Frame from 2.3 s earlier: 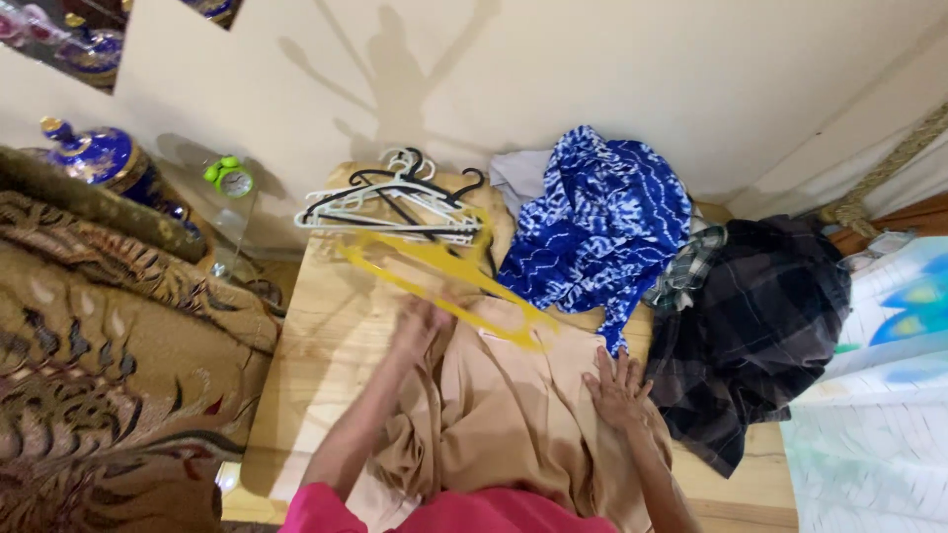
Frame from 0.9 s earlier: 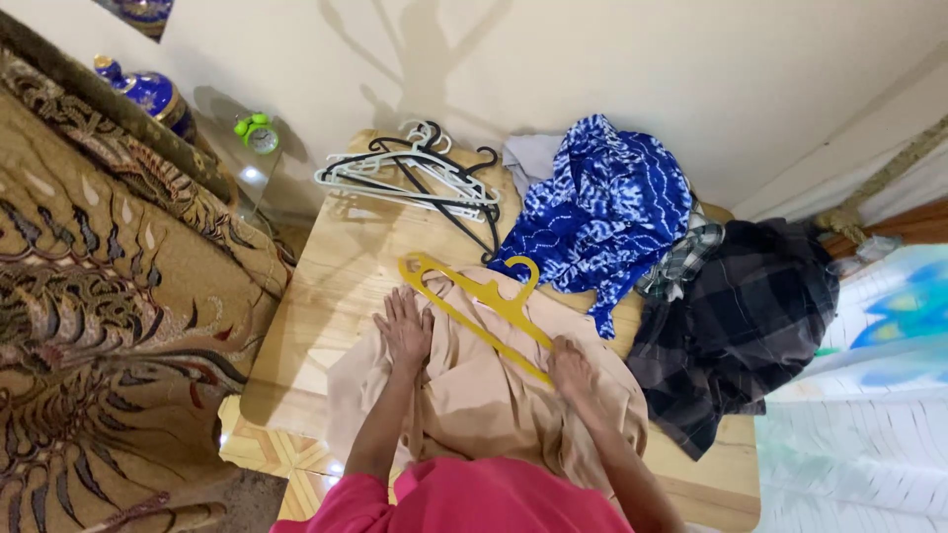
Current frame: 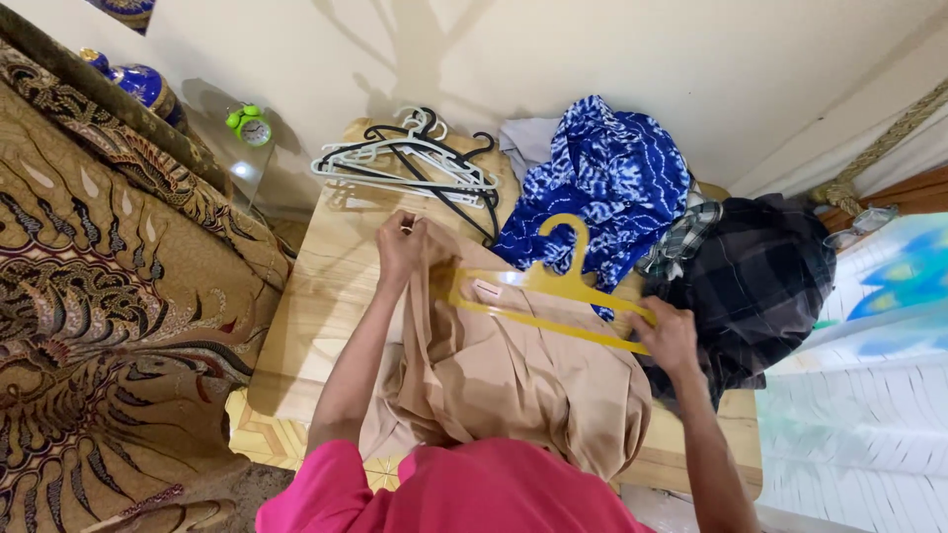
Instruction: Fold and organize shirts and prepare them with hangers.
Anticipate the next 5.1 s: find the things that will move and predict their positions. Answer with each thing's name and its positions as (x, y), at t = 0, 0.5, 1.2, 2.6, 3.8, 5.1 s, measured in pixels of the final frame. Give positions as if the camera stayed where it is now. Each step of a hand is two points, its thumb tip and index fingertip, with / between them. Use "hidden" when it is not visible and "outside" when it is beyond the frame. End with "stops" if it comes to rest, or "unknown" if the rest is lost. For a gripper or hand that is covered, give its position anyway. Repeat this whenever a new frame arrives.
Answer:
yellow plastic hanger: (552, 296) (514, 301) (524, 231) stops
beige button-up shirt: (511, 370) (497, 378) (505, 373) (506, 353) (508, 348) (500, 331)
left hand: (421, 220)/(415, 220) (445, 288)/(449, 288) (466, 296)/(458, 284) (473, 262)/(462, 253) (485, 262)/(488, 252) (490, 300)/(476, 279)
right hand: (629, 313)/(641, 307) (563, 317)/(574, 309) (599, 306)/(599, 299) (620, 320)/(614, 314) (612, 293)/(618, 280) (570, 320)/(573, 312)

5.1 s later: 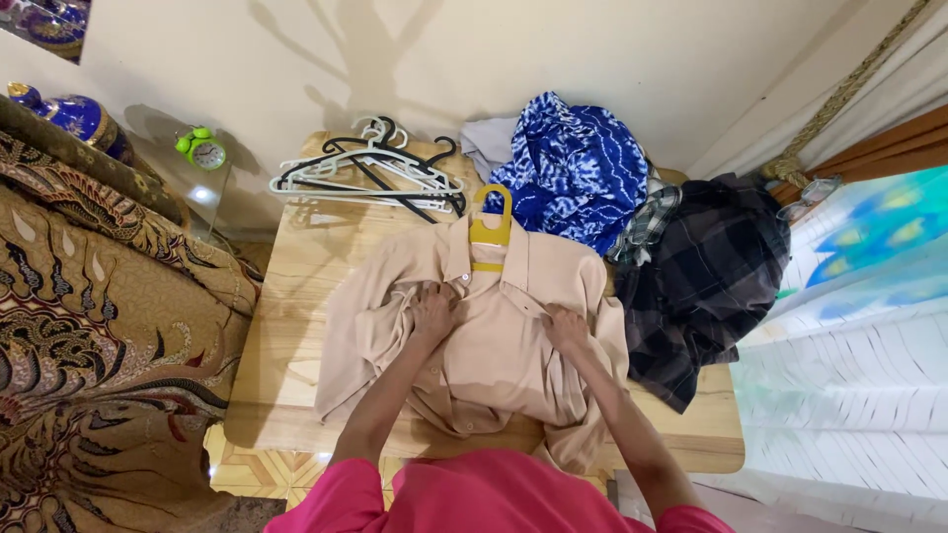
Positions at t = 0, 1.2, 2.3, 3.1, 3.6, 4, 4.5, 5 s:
beige button-up shirt: (477, 335) (480, 329) (480, 315) (479, 307) stops
left hand: (463, 305)/(446, 285) (460, 333)/(455, 331) (457, 233)/(453, 235) (463, 316)/(460, 306) (448, 310)/(457, 301) (455, 302)/(455, 286) (455, 301)/(450, 300) (450, 297)/(448, 295)
right hand: (544, 317)/(546, 309) (536, 322)/(547, 326) (572, 253)/(566, 254) (537, 312)/(541, 293) (552, 299)/(552, 293) (526, 287)/(536, 282) (537, 284)/(538, 278) (561, 283)/(562, 282)

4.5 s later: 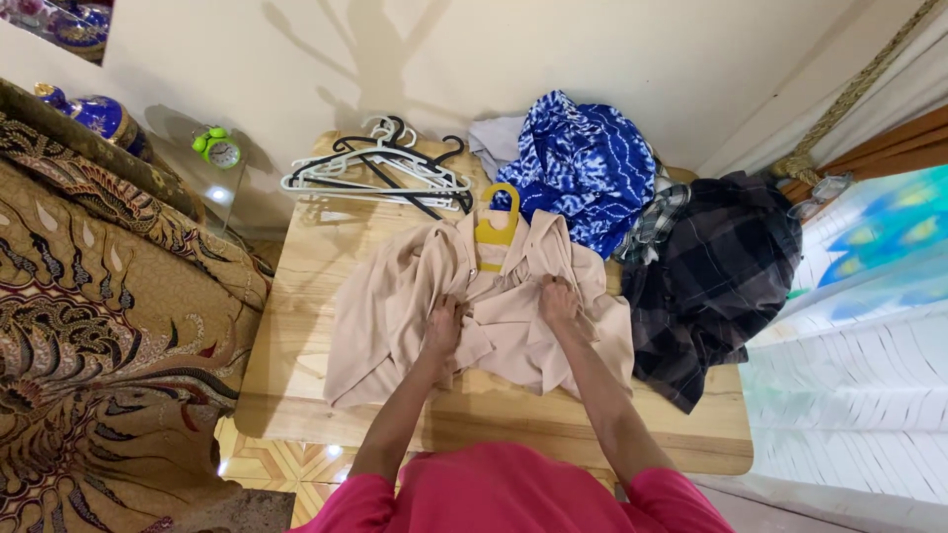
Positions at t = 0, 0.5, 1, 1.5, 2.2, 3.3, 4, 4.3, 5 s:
left hand: (463, 305)/(458, 303) (459, 301)/(457, 298) (504, 301)/(505, 297) (514, 304)/(517, 304) (512, 307)/(514, 305) (519, 312)/(517, 301) (511, 302)/(514, 301) (510, 303)/(513, 304) (511, 313)/(510, 312)
right hand: (547, 288)/(547, 281) (571, 287)/(571, 286) (528, 303)/(531, 306) (522, 309)/(522, 305) (525, 312)/(520, 310) (521, 314)/(519, 309) (520, 311)/(517, 304) (519, 309)/(517, 306) (525, 314)/(521, 319)

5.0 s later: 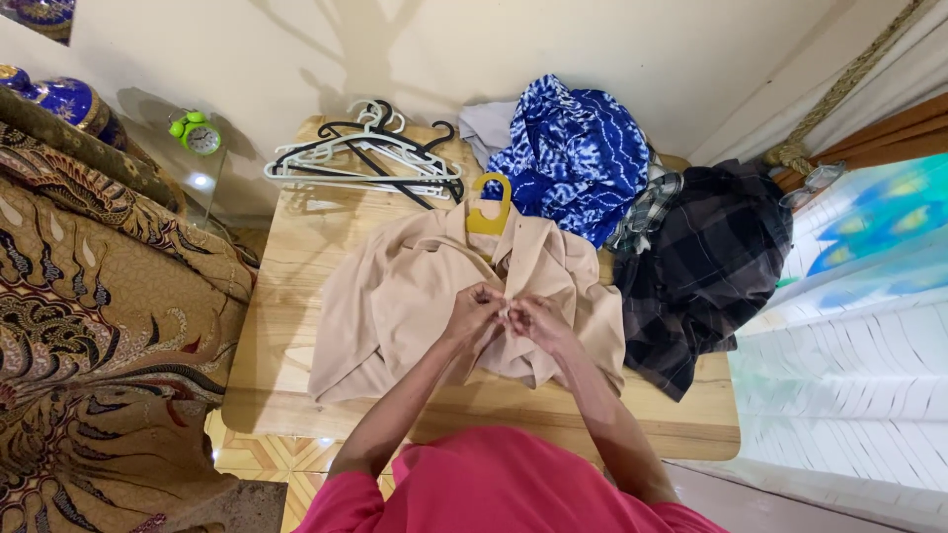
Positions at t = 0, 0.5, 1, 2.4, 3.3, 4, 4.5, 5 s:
left hand: (502, 300)/(501, 299) (480, 322)/(481, 319) (487, 314)/(481, 310) (510, 289)/(508, 290) (511, 290)/(511, 289) (509, 297)/(511, 297) (509, 298)/(505, 299) (490, 360)/(485, 360)
right hand: (516, 301)/(512, 306) (516, 297)/(516, 297) (509, 313)/(522, 297) (523, 289)/(521, 285) (521, 297)/(518, 290) (514, 302)/(516, 296) stops

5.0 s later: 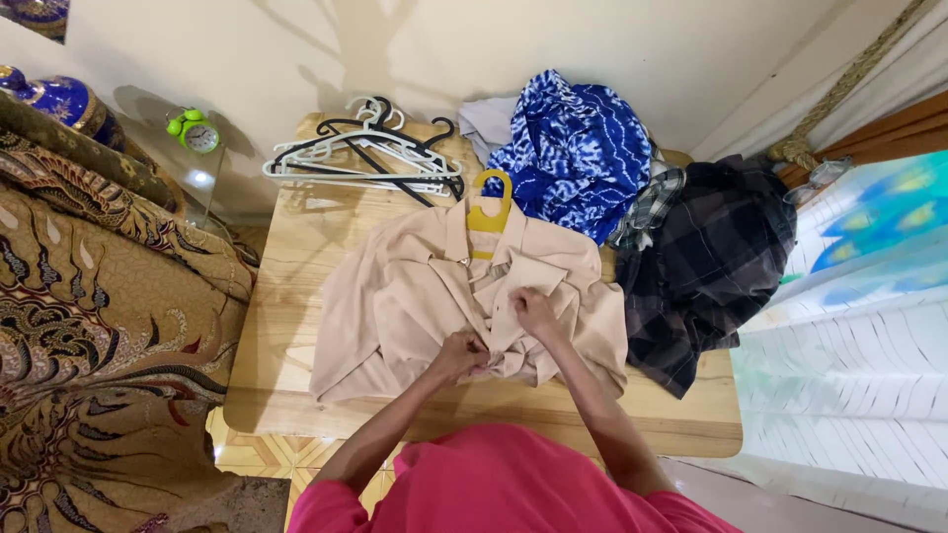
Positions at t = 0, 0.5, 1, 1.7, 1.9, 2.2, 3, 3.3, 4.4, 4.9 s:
left hand: (488, 355)/(483, 355) (471, 311)/(467, 306) (469, 316)/(467, 309) (483, 285)/(476, 287) (492, 281)/(486, 288) (504, 290)/(502, 290) (504, 291)/(504, 290) (504, 296)/(506, 294) (494, 331)/(491, 328) (476, 309)/(476, 305)
right hand: (517, 300)/(513, 296) (498, 309)/(515, 308) (501, 313)/(507, 296) (536, 293)/(535, 288) (532, 292)/(530, 287) (514, 295)/(513, 294) (516, 296)/(513, 294) (510, 298)/(514, 299) (520, 297)/(517, 299) (507, 313)/(500, 302)

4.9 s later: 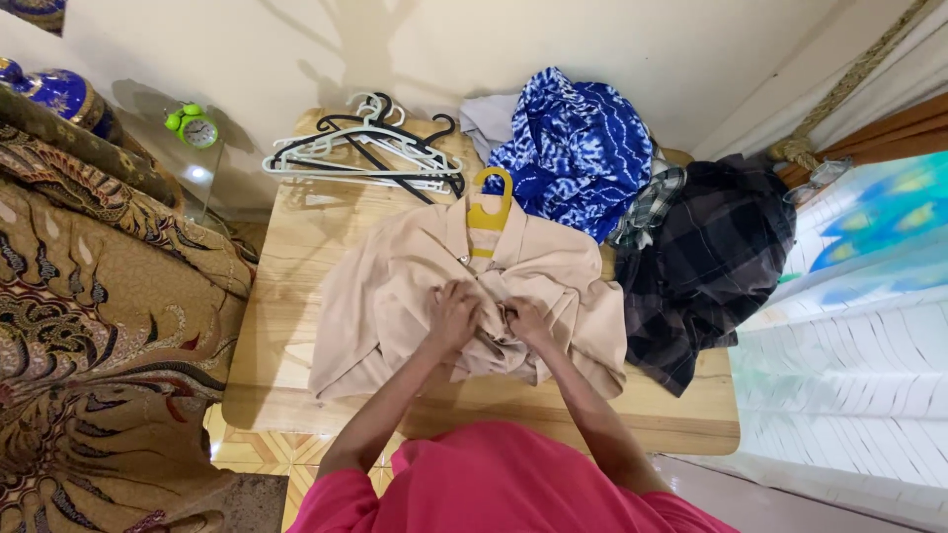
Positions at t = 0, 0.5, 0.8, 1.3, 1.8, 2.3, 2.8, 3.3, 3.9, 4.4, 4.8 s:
left hand: (478, 309)/(478, 304) (468, 317)/(474, 309) (476, 328)/(480, 317) (484, 307)/(477, 305) (483, 306)/(480, 294) (500, 288)/(497, 284) stops
right hand: (508, 312)/(501, 302) (493, 312)/(507, 300) (506, 305)/(511, 300) (528, 306)/(527, 303) (521, 306)/(520, 305) (512, 294)/(510, 293) (516, 293)/(510, 291) (508, 301)/(512, 299) stops

